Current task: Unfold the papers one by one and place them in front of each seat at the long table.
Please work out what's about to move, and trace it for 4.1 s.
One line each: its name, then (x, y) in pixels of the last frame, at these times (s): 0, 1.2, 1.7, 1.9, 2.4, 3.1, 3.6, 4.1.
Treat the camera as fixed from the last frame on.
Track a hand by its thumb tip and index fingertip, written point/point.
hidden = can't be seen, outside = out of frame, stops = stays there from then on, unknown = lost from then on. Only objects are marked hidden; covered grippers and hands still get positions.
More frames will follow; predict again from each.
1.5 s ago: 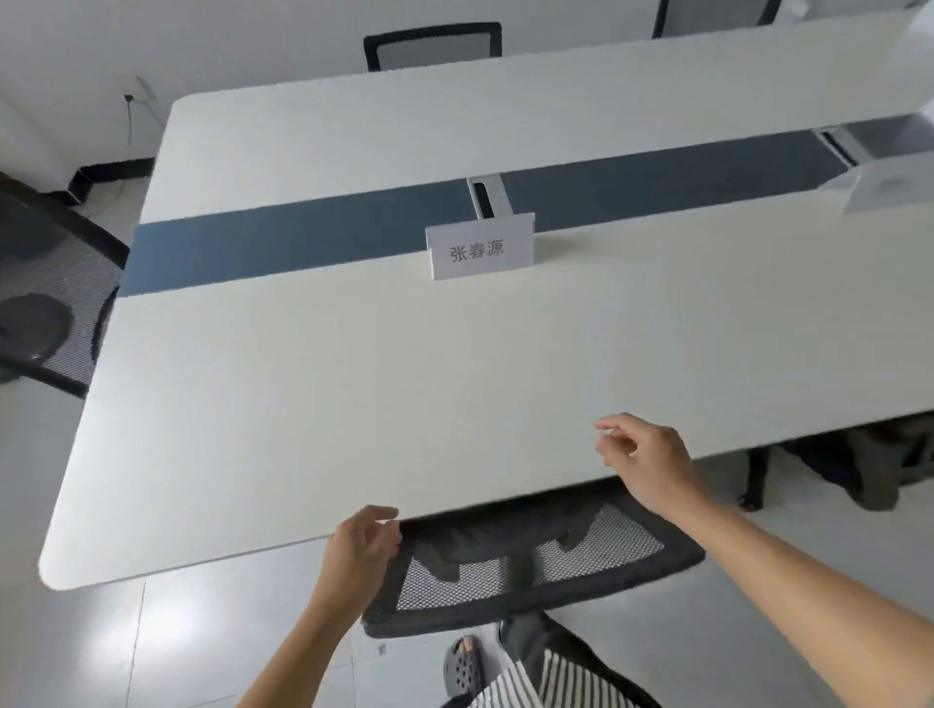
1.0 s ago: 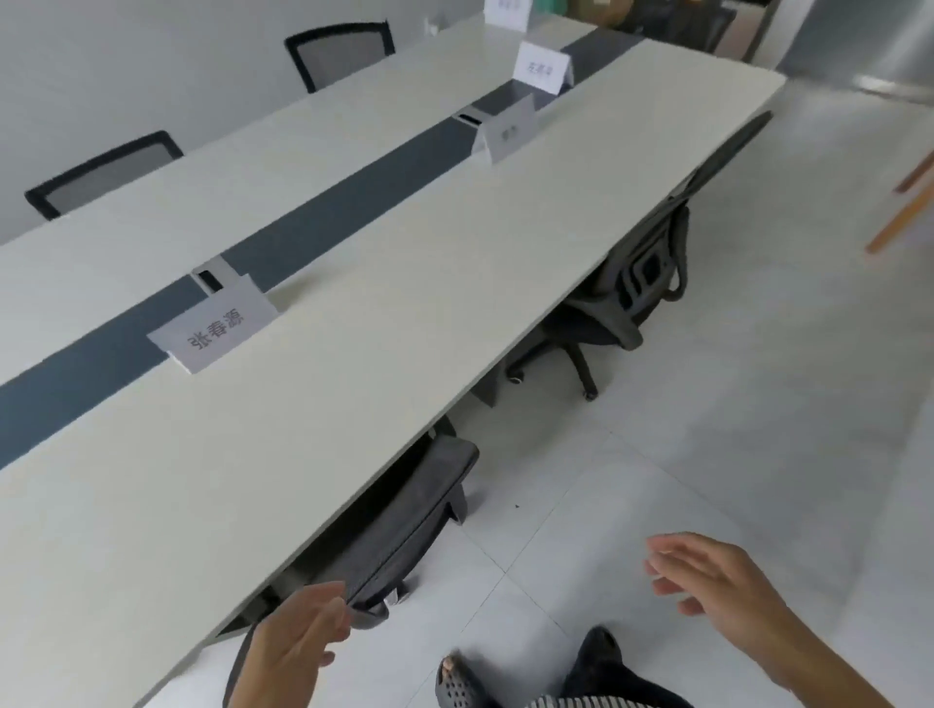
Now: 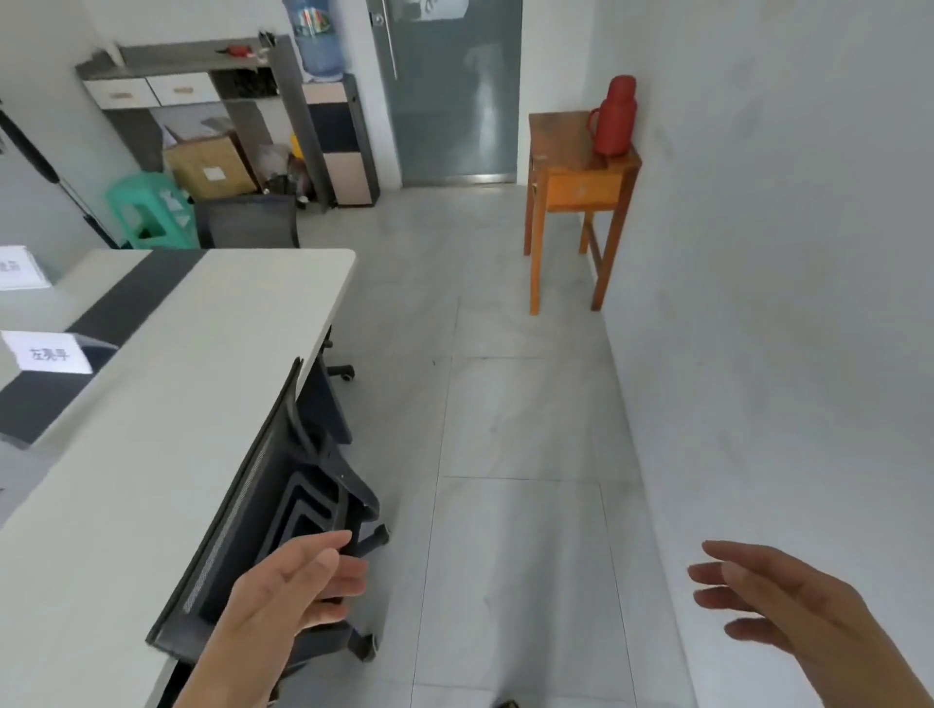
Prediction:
left hand: (326, 557)/(353, 541) (399, 153)/(405, 150) (371, 121)/(375, 121) (347, 107)/(350, 106) (260, 110)/(262, 112) (156, 102)/(155, 105) (48, 118)/(54, 132) outside
right hand: (765, 622)/(692, 563) (514, 138)/(510, 139) (461, 107)/(462, 112) (428, 90)/(424, 91) (329, 89)/(326, 90) (190, 90)/(189, 93) (71, 103)/(77, 115) outside

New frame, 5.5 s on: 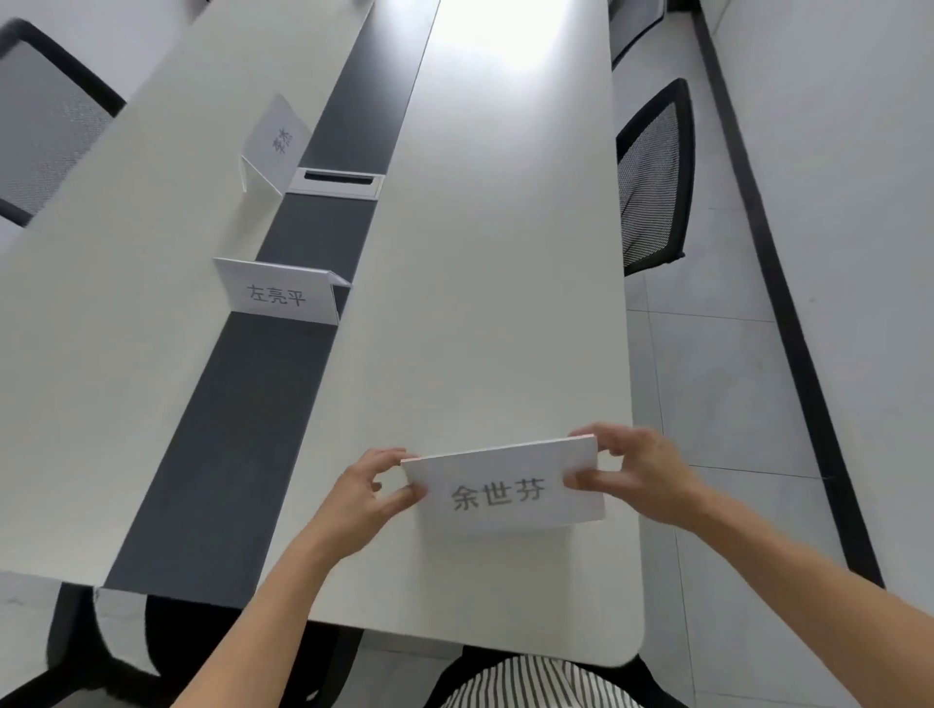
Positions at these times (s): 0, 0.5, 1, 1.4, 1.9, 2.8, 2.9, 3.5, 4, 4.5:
white name card 余世芬: (504, 489) (409, 470) (339, 517) (364, 442) (655, 408) (764, 124) (746, 105) (656, 94) (556, 143) (530, 162)
white name card 左铉封: hidden (548, 506) (508, 498) (554, 443) (900, 459) outside outside (798, 1) (673, 7) (596, 34)
left hand: (428, 482)/(427, 460) (323, 500)/(351, 457) (236, 546)/(276, 519) (258, 480)/(308, 454) (626, 436)/(628, 418) (748, 100)/(794, 85) (734, 77)/(772, 64) (682, 58)/(691, 55) (588, 104)/(552, 133) (556, 140)/(520, 157)
right hand: (564, 480)/(562, 451) (524, 429)/(516, 421) (542, 529)/(542, 472) (603, 450)/(596, 423) outside/(932, 461) outside outside outside/(800, 22) (695, 1)/(677, 18) (614, 24)/(602, 34)

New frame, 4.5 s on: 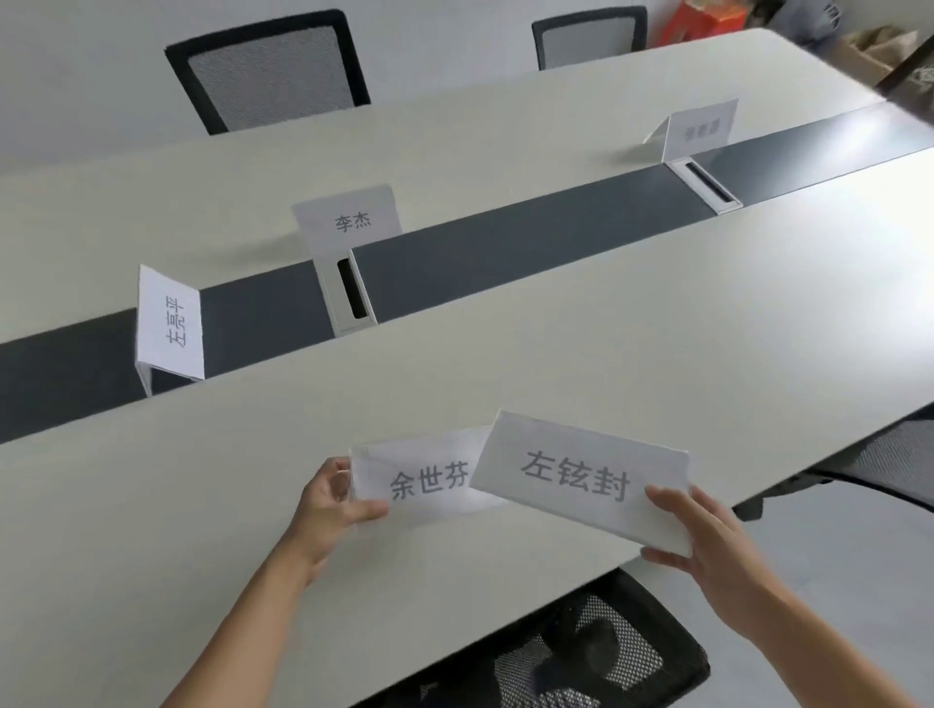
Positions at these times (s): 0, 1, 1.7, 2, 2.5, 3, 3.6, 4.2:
white name card 余世芬: (428, 479) (416, 394) (397, 335) (397, 332) (396, 327) (395, 332) (395, 332) hidden
white name card 左铉封: (581, 476) (575, 439) (555, 432) (553, 435) (571, 450) (666, 554) outside outside
left hand: (391, 513)/(370, 472) (409, 387)/(414, 367) (401, 345)/(389, 300) (398, 343)/(393, 302) (406, 341)/(404, 325) (536, 469)/(523, 439) outside outside
right hand: (644, 491)/(633, 477) (628, 447)/(624, 444) (608, 449)/(604, 438) (602, 462)/(600, 443) (632, 477)/(621, 460) (761, 616)/(702, 551) outside outside

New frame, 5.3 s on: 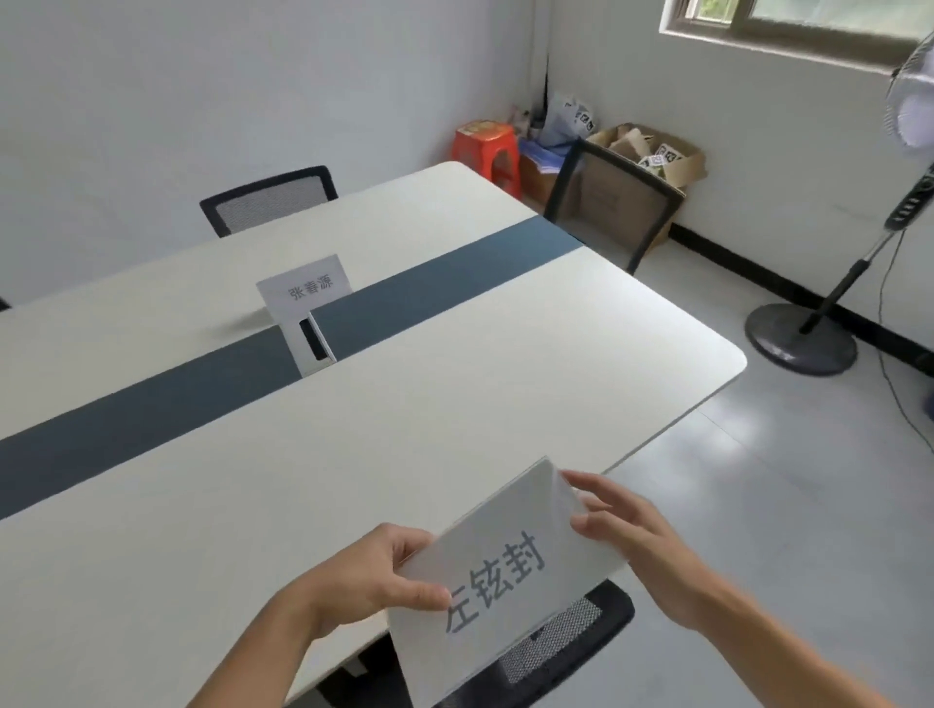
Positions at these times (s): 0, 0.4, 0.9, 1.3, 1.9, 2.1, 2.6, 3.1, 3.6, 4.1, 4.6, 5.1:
white name card 左铉封: (499, 581) (412, 481) (361, 392) (361, 373) (356, 364) (353, 357) (355, 368) (360, 377) (355, 360) stops
left hand: (458, 599)/(456, 576) (378, 491)/(378, 481) (345, 393)/(334, 376) (345, 373)/(337, 357) (338, 366)/(328, 345) (331, 363)/(325, 346) (331, 426)/(329, 418) (333, 413)/(319, 380) (312, 377)/(308, 363) (306, 374)/(295, 355) (401, 497)/(399, 495) outside
right hand: (578, 525)/(550, 482) (459, 421)/(455, 423) (445, 426)/(447, 397) (448, 430)/(457, 406) (450, 433)/(458, 408) (447, 429)/(456, 408) (478, 454)/(481, 447) (503, 502)/(504, 456) (503, 504)/(514, 470) (503, 506)/(513, 471) (514, 500)/(516, 493) (504, 682)/(496, 678)

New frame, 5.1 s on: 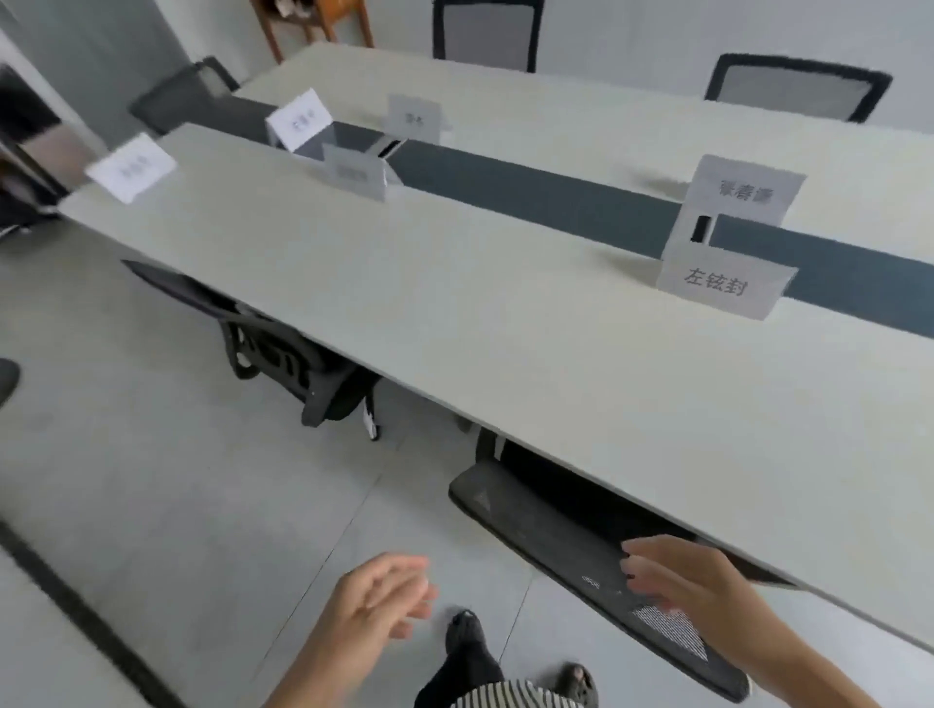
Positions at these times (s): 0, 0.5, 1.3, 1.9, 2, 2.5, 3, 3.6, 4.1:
white name card 李国杰: (131, 168) (131, 168) (131, 168) (131, 168) (131, 168) (131, 168) (131, 168) (131, 166) (97, 135)
left hand: (427, 585)/(429, 574) outside/(3, 661) outside outside outside outside outside outside outside
right hand: (627, 565)/(621, 558) (158, 519)/(230, 503) outside outside outside outside (18, 146)/(22, 146) (88, 172)/(123, 177) (67, 141)/(60, 150)

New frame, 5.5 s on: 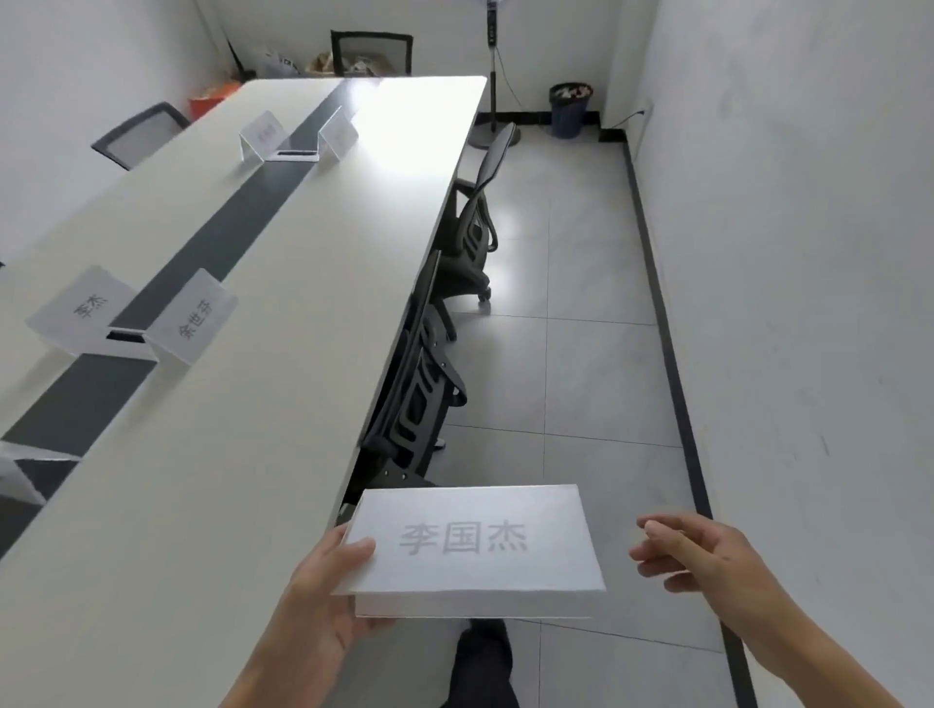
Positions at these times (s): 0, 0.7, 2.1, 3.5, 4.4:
white name card 李国杰: (471, 546) (582, 233) (591, 48) (479, 6) (377, 2)
left hand: (383, 560)/(398, 529) (556, 182)/(554, 199) (584, 8)/(581, 19) outside outside
right hand: (648, 524)/(634, 525) (730, 269)/(723, 302) (671, 50)/(667, 55) outside outside

